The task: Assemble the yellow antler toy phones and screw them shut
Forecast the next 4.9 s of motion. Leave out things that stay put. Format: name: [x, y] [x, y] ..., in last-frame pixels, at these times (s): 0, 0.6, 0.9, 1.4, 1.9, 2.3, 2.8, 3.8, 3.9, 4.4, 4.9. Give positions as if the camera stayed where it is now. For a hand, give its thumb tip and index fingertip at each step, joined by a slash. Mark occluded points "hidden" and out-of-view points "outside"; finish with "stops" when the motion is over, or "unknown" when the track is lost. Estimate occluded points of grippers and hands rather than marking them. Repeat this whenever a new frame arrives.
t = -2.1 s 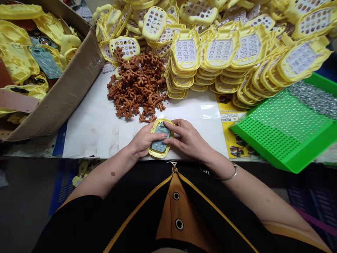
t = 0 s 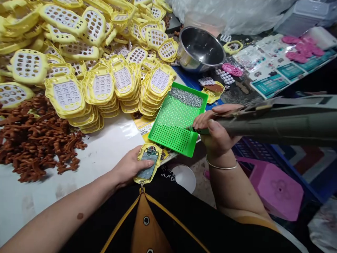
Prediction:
yellow toy phone back shell with circuit board: [147, 163] [148, 162] [147, 165] [146, 168] [145, 168] [144, 168] [142, 161] [136, 155] [133, 150] [133, 152] [132, 153]
grey electric screwdriver: [269, 123] [260, 113] [242, 156] [206, 169] [198, 169] [193, 168] [266, 130] [261, 124] [247, 143] [195, 178] [190, 179]
left hand: [157, 163]/[154, 152] [157, 162]/[154, 152] [157, 165]/[154, 154] [156, 166]/[153, 156] [154, 168]/[153, 157] [153, 168]/[152, 158] [152, 159]/[149, 148] [146, 151]/[141, 141] [141, 148]/[137, 138] stops
right hand: [207, 122]/[213, 112] [203, 118]/[207, 110] [221, 155]/[212, 149] [164, 171]/[166, 157] [153, 173]/[153, 158] [145, 176]/[142, 163] [206, 127]/[211, 117] [208, 124]/[212, 117] [216, 136]/[211, 138] [155, 188]/[155, 176] [155, 187]/[155, 173]

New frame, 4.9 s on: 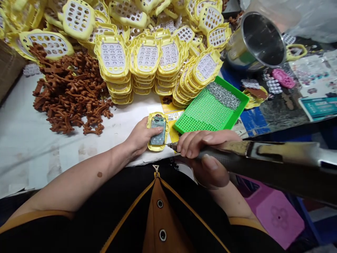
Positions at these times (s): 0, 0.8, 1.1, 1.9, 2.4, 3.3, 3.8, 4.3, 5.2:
yellow toy phone back shell with circuit board: [157, 131] [158, 133] [157, 132] [154, 135] [97, 140] [84, 157] [96, 158] [100, 161] [104, 170]
grey electric screwdriver: [258, 162] [254, 152] [251, 157] [254, 172] [250, 168] stops
brown plastic antler piece: hidden hidden hidden hidden hidden hidden [121, 132] [114, 135] [116, 147]
left hand: [168, 129]/[164, 121] [168, 133]/[165, 121] [167, 130]/[165, 120] [162, 133]/[161, 124] [100, 137]/[101, 125] [86, 166]/[92, 143] [104, 156]/[110, 145] [106, 161]/[114, 151] [112, 173]/[119, 161]
right hand: [203, 162]/[210, 148] [204, 157]/[209, 143] [199, 160]/[204, 146] [252, 181]/[264, 147] unknown

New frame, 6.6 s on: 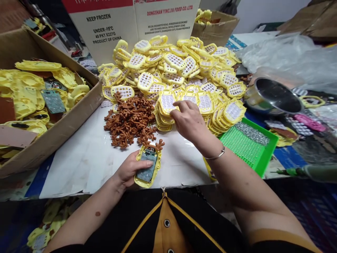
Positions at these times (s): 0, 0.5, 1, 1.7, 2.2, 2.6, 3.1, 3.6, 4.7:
yellow toy phone back shell with circuit board: [147, 166] [145, 161] [154, 171] [149, 151] [160, 151] [164, 153] [171, 154] [171, 160] [179, 165]
brown plastic antler piece: [153, 145] [152, 140] [167, 150] [152, 131] [165, 130] [168, 133] [176, 135] [168, 149] [169, 153]
yellow toy phone front shell with white keypad: [167, 103] [162, 150] [173, 164] [159, 150] [163, 150] [166, 153] [173, 153] [171, 156] [178, 161]
left hand: [154, 163]/[154, 155] [153, 158]/[154, 149] [165, 172]/[165, 159] [147, 136]/[152, 132] [166, 142]/[161, 130] [169, 145]/[164, 131] [179, 150]/[172, 135] [180, 160]/[172, 150] [180, 170]/[174, 156]
right hand: [175, 114]/[170, 115] [171, 175]/[161, 175] [184, 164]/[165, 149] [158, 159]/[157, 141] [162, 161]/[159, 144] [167, 162]/[162, 144] [174, 168]/[163, 149] [177, 166]/[171, 162] [189, 174]/[180, 162]

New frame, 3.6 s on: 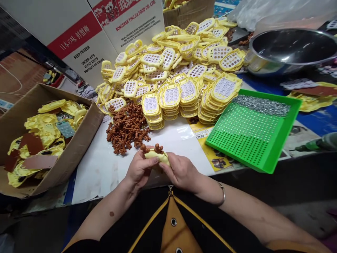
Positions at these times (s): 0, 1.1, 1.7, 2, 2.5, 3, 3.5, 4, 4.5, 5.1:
yellow toy phone back shell with circuit board: [156, 159] [162, 162] [161, 158] [160, 152] [176, 159] [169, 160] [167, 157] [167, 160] [180, 156] [207, 154]
grey electric screwdriver: [325, 143] [325, 143] [325, 143] [325, 143] [325, 143] [325, 143] [325, 143] [325, 143] hidden outside
brown plastic antler piece: [152, 149] [151, 153] [143, 145] [148, 138] hidden hidden hidden hidden [190, 153] [208, 133]
yellow toy phone front shell with white keypad: [158, 155] [165, 159] [162, 162] [164, 159] [176, 157] [169, 158] [164, 154] [166, 158] hidden hidden
left hand: [160, 158]/[156, 149] [163, 167]/[159, 154] [151, 155]/[153, 146] [162, 153]/[162, 146] [173, 164]/[180, 157] [165, 164]/[170, 156] [163, 160]/[167, 153] [169, 166]/[170, 154] [173, 164]/[181, 149] [219, 155]/[217, 147]
right hand: [161, 164]/[162, 161] [168, 170]/[164, 160] [164, 170]/[170, 163] [169, 166]/[169, 150] [176, 159]/[178, 160] [173, 163]/[172, 153] [171, 161]/[167, 150] [170, 163]/[162, 156] outside/[335, 150] [316, 117]/[326, 110]

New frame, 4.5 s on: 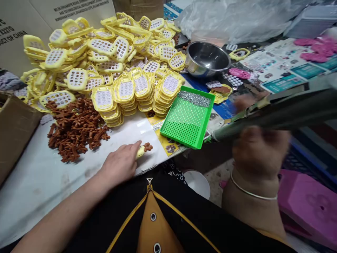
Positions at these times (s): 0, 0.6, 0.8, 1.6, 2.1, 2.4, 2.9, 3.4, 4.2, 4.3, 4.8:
yellow toy phone back shell with circuit board: [139, 152] [159, 146] [157, 146] [156, 151] [155, 152] [155, 153] [164, 148] [165, 147] [167, 146] [170, 154] [162, 149]
grey electric screwdriver: [279, 114] [271, 100] [263, 99] [223, 131] [219, 148] [222, 152] [251, 106] [250, 103] [248, 110] [248, 112] [251, 101]
brown plastic antler piece: [147, 147] [158, 127] [157, 128] [154, 132] [154, 133] [156, 134] [164, 126] [166, 127] [176, 138] [183, 149] [166, 130]
yellow toy phone front shell with white keypad: hidden hidden hidden hidden hidden hidden hidden hidden [168, 142] [170, 151] hidden
left hand: [132, 161]/[140, 145] [166, 144]/[167, 138] [164, 144]/[165, 140] [163, 147]/[164, 142] [163, 148]/[163, 141] [164, 150]/[164, 143] [173, 143]/[172, 136] [174, 144]/[172, 136] [172, 153]/[176, 141] [171, 161]/[181, 148] [171, 147]/[167, 139]
right hand: [252, 133]/[216, 129] [212, 109]/[216, 104] [207, 109]/[210, 104] [194, 140]/[193, 129] [163, 147]/[170, 143] [167, 155]/[175, 150] [202, 111]/[207, 106] [201, 108]/[207, 104] [223, 108]/[225, 106] [226, 108]/[226, 108] [201, 106]/[206, 103]

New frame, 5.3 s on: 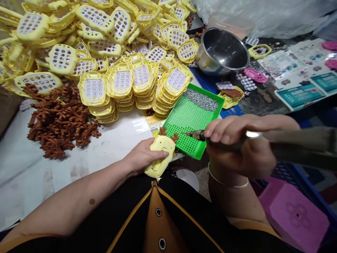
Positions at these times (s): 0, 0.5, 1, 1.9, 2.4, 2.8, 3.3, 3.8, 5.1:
yellow toy phone back shell with circuit board: [160, 156] [160, 160] [162, 162] [158, 146] [158, 143] [157, 137] stops
grey electric screwdriver: [274, 144] [260, 174] hidden [280, 118] [276, 115] [283, 156] [270, 187] [263, 206] hidden
brown plastic antler piece: [168, 134] [166, 137] [172, 138] [160, 121] [158, 119] [151, 114] stops
left hand: [172, 155]/[168, 147] [173, 161]/[170, 153] [174, 165]/[173, 156] [165, 143]/[163, 130] [164, 143]/[163, 131] [163, 136]/[158, 126] [164, 137]/[158, 127] [165, 136]/[159, 126] [165, 134]/[159, 125]
right hand: [245, 137]/[247, 129] [202, 175]/[207, 163] [218, 218]/[221, 197] [206, 119]/[211, 114] [208, 118]/[212, 113] [256, 149]/[253, 143] [218, 191]/[222, 174] [192, 199]/[206, 194] [246, 207]/[239, 186]

